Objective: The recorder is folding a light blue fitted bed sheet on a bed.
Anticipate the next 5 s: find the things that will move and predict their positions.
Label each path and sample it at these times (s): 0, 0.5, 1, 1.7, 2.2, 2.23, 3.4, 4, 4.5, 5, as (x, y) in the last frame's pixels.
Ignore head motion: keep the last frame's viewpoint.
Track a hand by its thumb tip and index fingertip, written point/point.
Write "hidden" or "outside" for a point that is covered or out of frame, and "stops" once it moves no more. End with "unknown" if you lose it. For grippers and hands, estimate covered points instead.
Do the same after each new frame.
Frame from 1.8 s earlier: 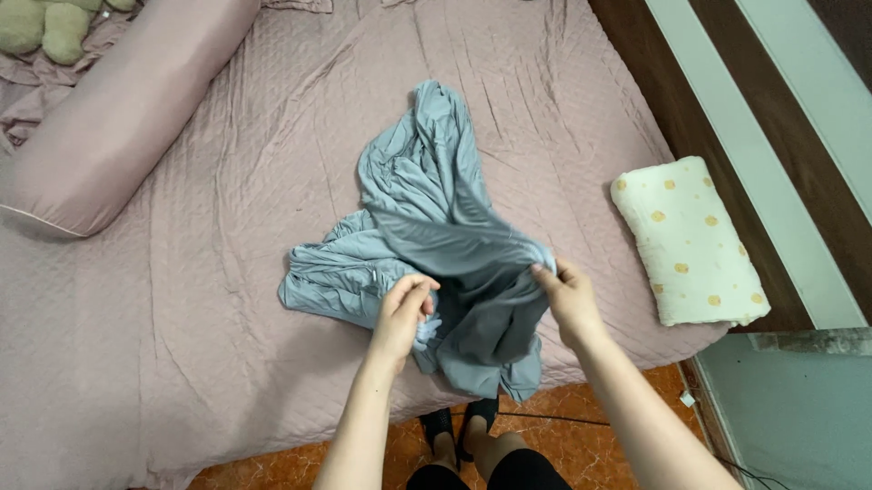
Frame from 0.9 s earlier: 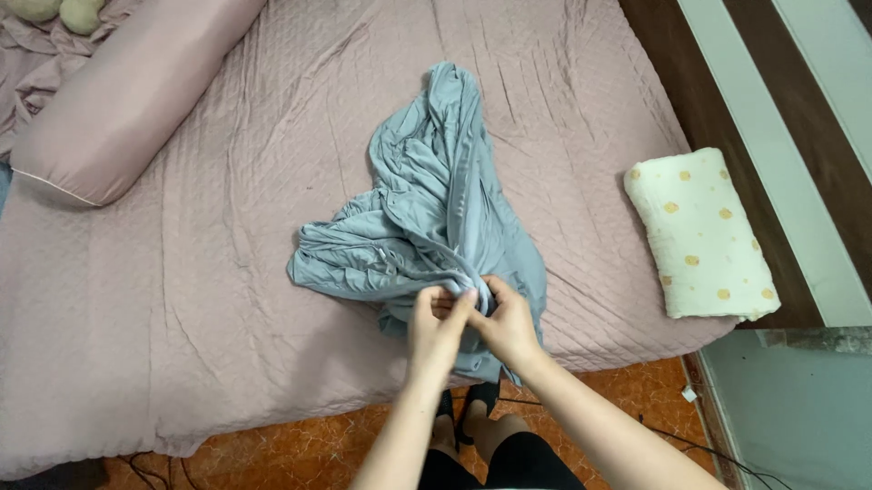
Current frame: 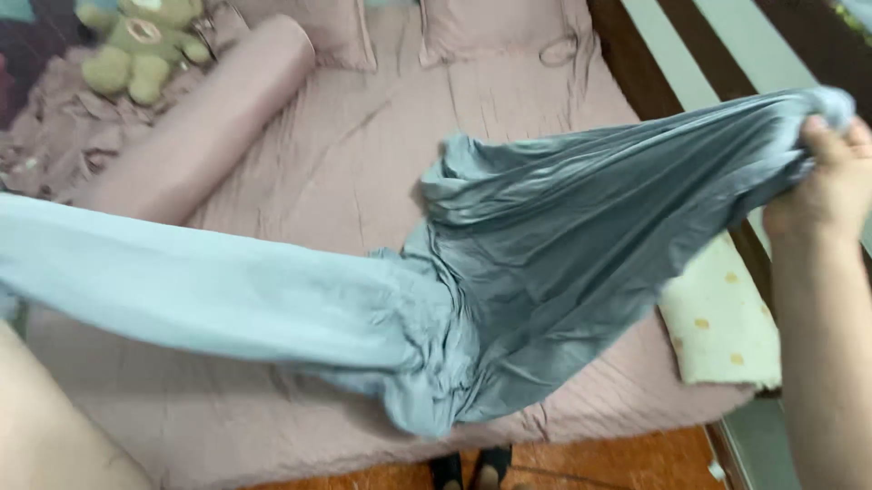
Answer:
light blue fitted bed sheet: (456, 286) (434, 298) (419, 308) (422, 329) (419, 337) (420, 336) (441, 327) (445, 327) (452, 325) (455, 316)
right hand: (803, 130)/(809, 118) (522, 309)/(519, 297) (466, 355)/(459, 338) (480, 338)/(481, 332) (497, 335)/(494, 331) (501, 332)/(497, 329) (499, 403)/(498, 392) (506, 405)/(505, 395) (572, 359)/(577, 355) (441, 411)/(445, 366)

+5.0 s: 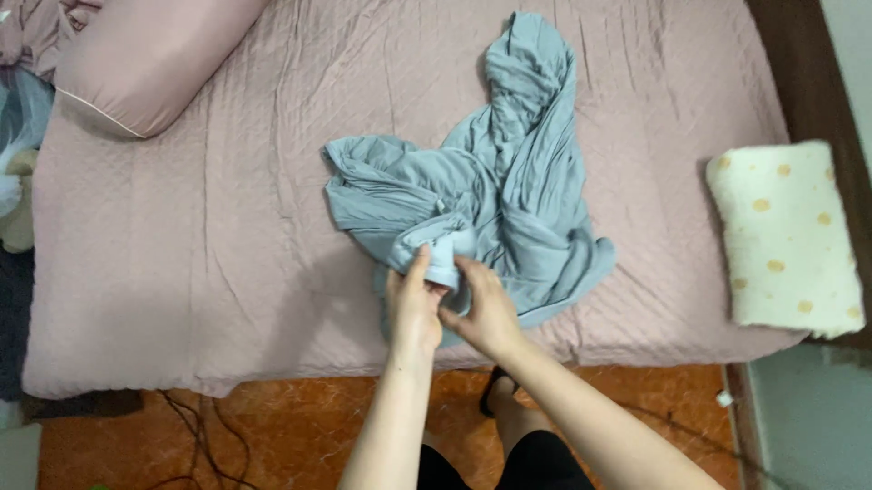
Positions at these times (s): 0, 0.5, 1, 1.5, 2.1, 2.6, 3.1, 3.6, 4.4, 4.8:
light blue fitted bed sheet: (470, 204) (503, 218) (491, 204) (492, 209) (486, 212) (481, 198) (477, 194) (476, 198) (466, 199) (469, 200)
left hand: (423, 244)/(413, 247) (357, 229)/(352, 236) (322, 235)/(325, 240) (280, 229)/(291, 234) (215, 229)/(224, 239) (201, 235)/(218, 246) (215, 262)/(235, 273) (352, 268)/(353, 276) (405, 261)/(428, 278) (313, 279)/(327, 269)
right hand: (448, 305)/(455, 260) (471, 260)/(472, 245) (435, 264)/(436, 264) (433, 273)/(430, 276) (510, 254)/(500, 261) (568, 210)/(561, 215) (547, 232)/(540, 241) (517, 238)/(518, 245) (493, 250)/(494, 255) (527, 255)/(528, 257)

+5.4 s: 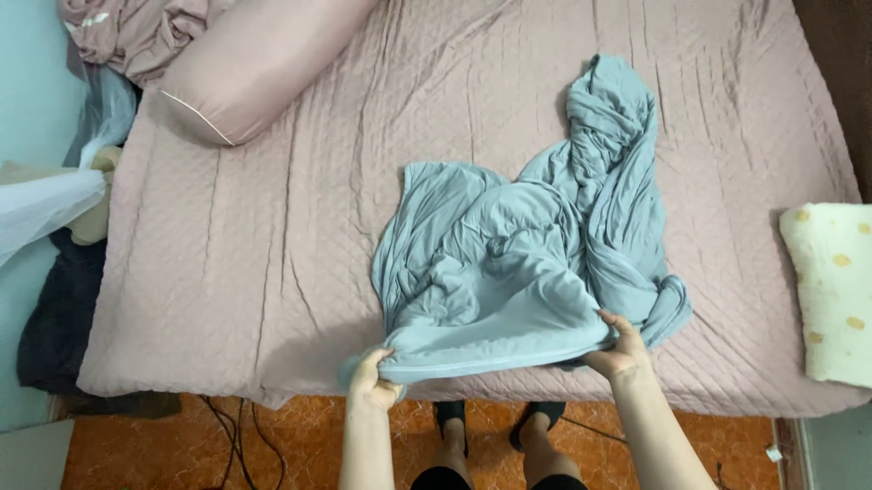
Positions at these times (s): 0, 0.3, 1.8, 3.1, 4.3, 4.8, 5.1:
light blue fitted bed sheet: (538, 252) (541, 239) (488, 247) (479, 217) (464, 249) (489, 244) (522, 245)
left hand: (380, 347)/(386, 348) (356, 351)/(363, 348) (353, 392)/(340, 377) (278, 373)/(283, 370) (509, 306)/(497, 322) (544, 331)/(517, 340) (540, 296)/(520, 312)
right hand: (603, 313)/(595, 313) (595, 300)/(586, 304) (575, 294)/(555, 287) (533, 316)/(523, 315) (583, 361)/(563, 347) (602, 358)/(595, 344) (612, 366)/(596, 355)

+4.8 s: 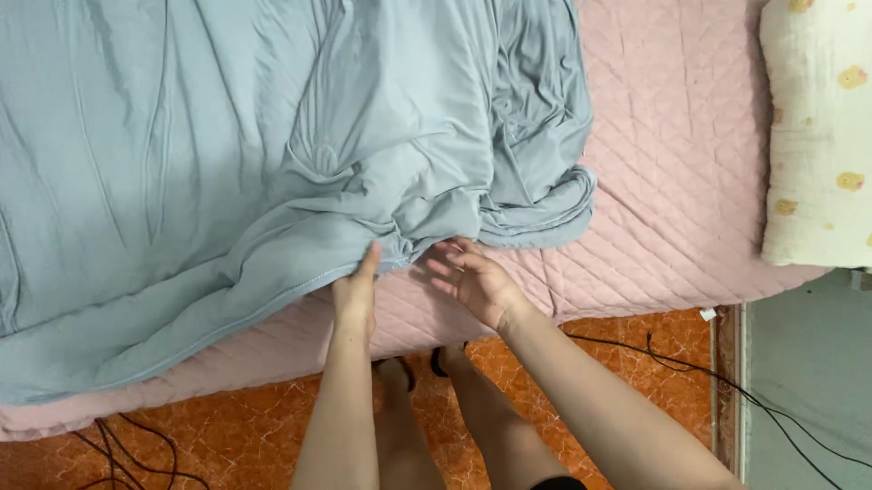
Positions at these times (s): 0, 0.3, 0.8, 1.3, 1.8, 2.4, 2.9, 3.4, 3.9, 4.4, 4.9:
light blue fitted bed sheet: (286, 136) (316, 130) (342, 109) (340, 103) (335, 117) (392, 116) (408, 114) (417, 121) (409, 124) (417, 119) (395, 118)
left hand: (378, 240)/(362, 253) (346, 199)/(346, 221) (310, 239)/(326, 239) (254, 283)/(269, 259) (320, 264)/(325, 258) (411, 211)/(418, 227) (411, 193)/(410, 204) (445, 216)/(443, 230) (469, 154)/(470, 172) (468, 226)/(459, 232) (465, 211)/(458, 220)
right hand: (453, 256)/(449, 240) (469, 262)/(454, 251) (503, 190)/(497, 176) (510, 140)/(483, 154) (546, 200)/(513, 226) (775, 207)/(764, 204) (757, 191)/(747, 200) (636, 227)/(632, 238) (625, 222)/(622, 237) (619, 193)/(600, 214) (636, 240)/(629, 239)

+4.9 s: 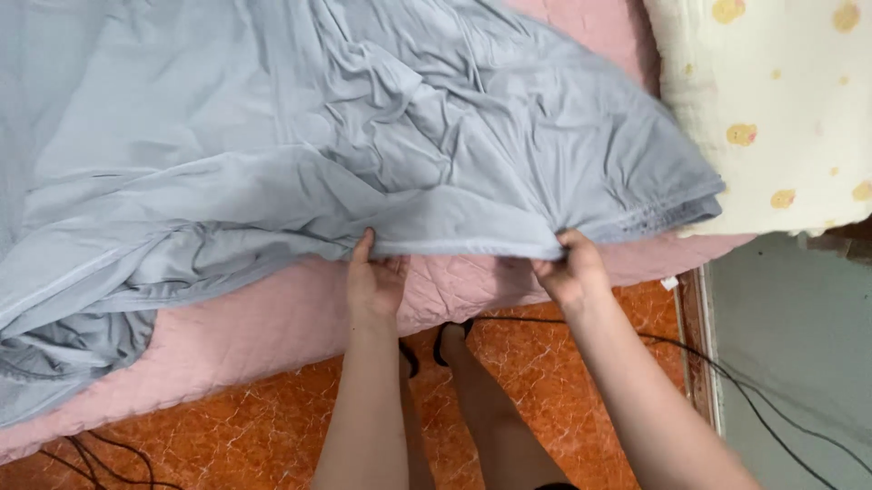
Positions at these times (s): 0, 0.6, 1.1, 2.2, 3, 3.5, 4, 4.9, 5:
light blue fitted bed sheet: (279, 136) (165, 159) (131, 149) (139, 187) (130, 173) hidden outside (191, 103) (162, 113)
left hand: (369, 227)/(371, 233) (260, 269)/(266, 279) (350, 266)/(353, 257) (250, 297)/(258, 282) (71, 247)/(81, 223) unknown
right hand: (561, 238)/(559, 235) (677, 262)/(655, 211) (723, 294)/(724, 256) (831, 171)/(763, 155) (679, 72)/(670, 64) unknown

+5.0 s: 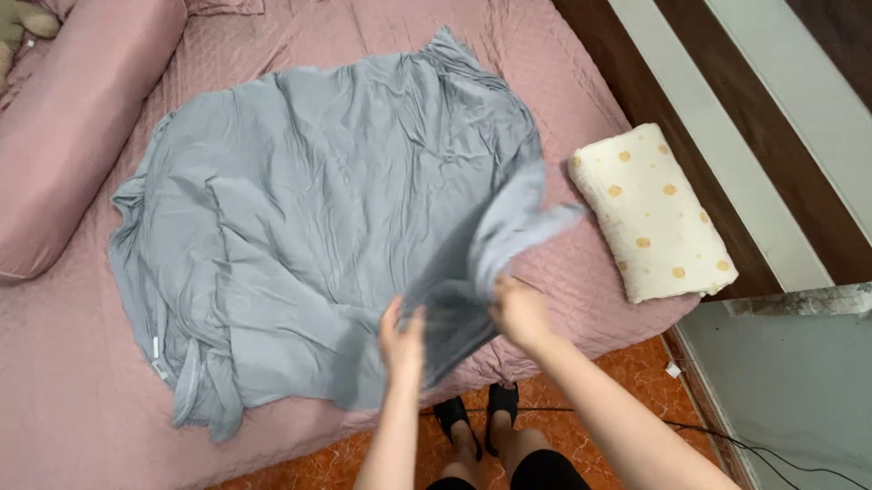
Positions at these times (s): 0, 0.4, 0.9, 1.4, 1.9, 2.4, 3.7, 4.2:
light blue fitted bed sheet: (341, 229) (325, 225) (318, 238) (314, 243) (315, 251) (274, 278) (284, 258) (280, 258)
left hand: (421, 313)/(393, 304) (424, 299)/(404, 304) (456, 308)/(442, 293) (441, 297)/(450, 294) (426, 280)/(424, 292) (309, 375)/(310, 371) (295, 406)/(293, 407) (320, 368)/(320, 363)
right hand: (498, 306)/(501, 298) (477, 367)/(471, 362) (443, 310)/(445, 283) (457, 299)/(454, 285) (434, 310)/(424, 298) (348, 324)/(335, 318) (325, 388)/(319, 376) (333, 386)/(326, 369)

